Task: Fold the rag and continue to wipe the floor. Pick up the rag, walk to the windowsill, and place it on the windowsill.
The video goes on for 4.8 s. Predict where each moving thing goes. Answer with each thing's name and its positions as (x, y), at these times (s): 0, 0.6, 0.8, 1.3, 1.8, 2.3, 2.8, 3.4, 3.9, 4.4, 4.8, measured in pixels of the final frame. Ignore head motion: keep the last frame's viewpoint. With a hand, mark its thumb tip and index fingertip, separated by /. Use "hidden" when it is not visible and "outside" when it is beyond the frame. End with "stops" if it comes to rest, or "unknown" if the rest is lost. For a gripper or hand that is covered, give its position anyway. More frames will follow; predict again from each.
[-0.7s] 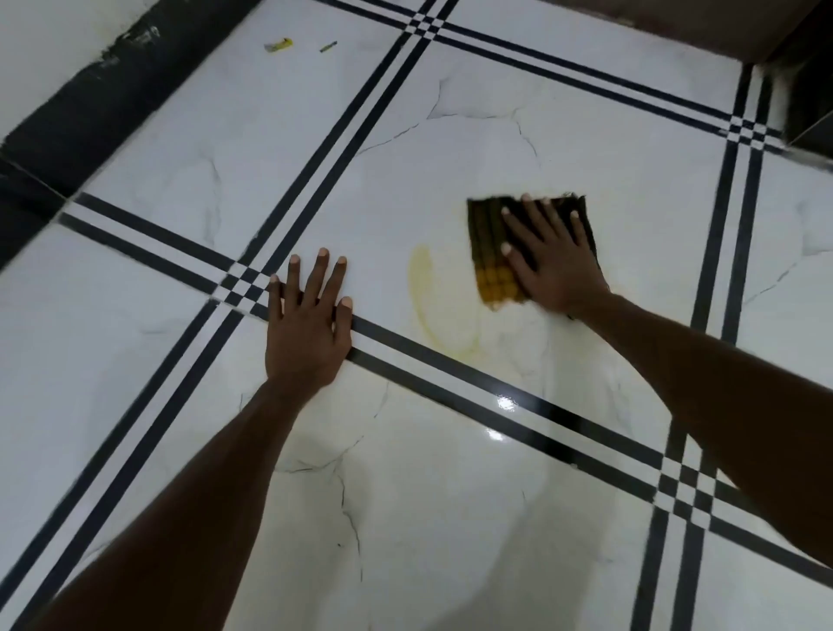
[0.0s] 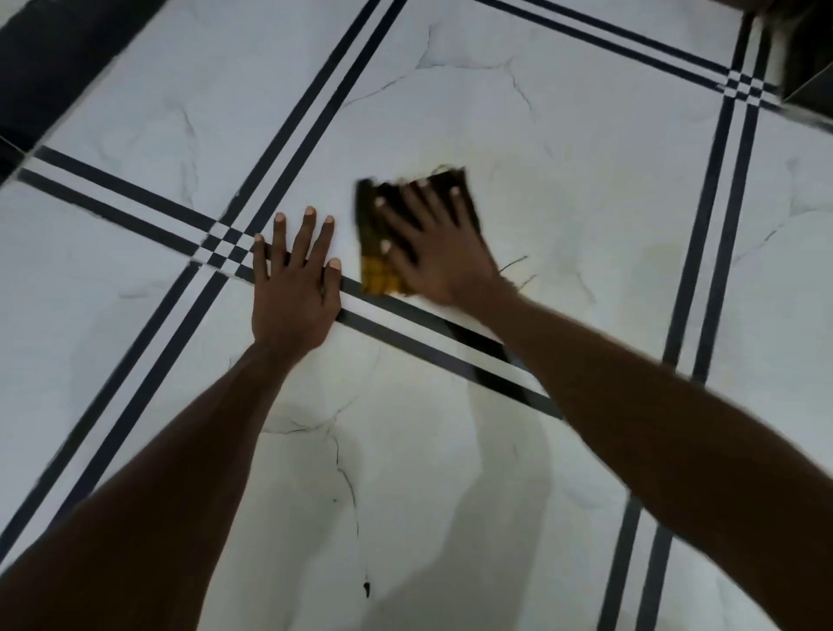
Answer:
dark green and yellow plaid rag: (416, 232) (410, 338) (542, 344) (544, 245) (509, 252) (455, 357) (461, 351) hidden hidden hidden hidden
left hand: (331, 262)/(323, 219) (331, 264)/(323, 223) (331, 263)/(323, 224) (331, 265)/(321, 223) (334, 266)/(322, 224) (425, 309)/(399, 294) (438, 280)/(416, 264) unknown
right hand: (390, 240)/(387, 198) (368, 355)/(351, 308) (515, 350)/(503, 301) (520, 232)/(539, 198) (481, 244)/(495, 205) (502, 310)/(508, 282) (496, 296)/(503, 291) unknown

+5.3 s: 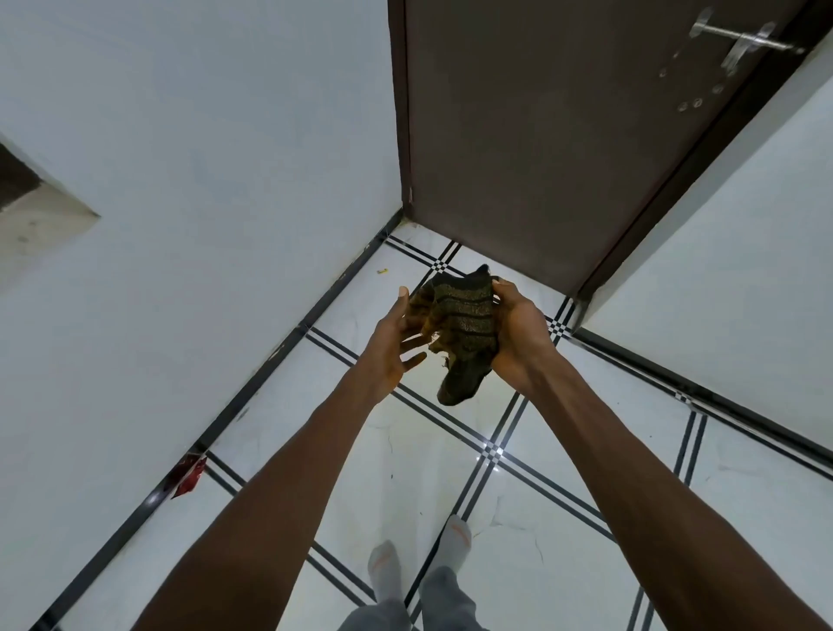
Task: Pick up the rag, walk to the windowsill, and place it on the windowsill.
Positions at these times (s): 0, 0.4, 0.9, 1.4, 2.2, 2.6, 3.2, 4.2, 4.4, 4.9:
dark green and yellow plaid rag: (462, 329) (444, 338) (406, 348) (413, 331) (437, 360) (447, 368) (467, 388) outside hidden hidden
left hand: (408, 292)/(431, 315) (407, 314)/(401, 313) (372, 301)/(369, 293) (369, 327)/(369, 296) (399, 291)/(405, 302) (425, 337)/(400, 304) (416, 373)/(404, 376) outside unknown
right hand: (494, 286)/(463, 295) (476, 293)/(450, 303) (443, 324)/(450, 292) (456, 327)/(458, 315) (498, 313)/(480, 320) (482, 389)/(483, 335) (498, 358)/(483, 358) outside unknown

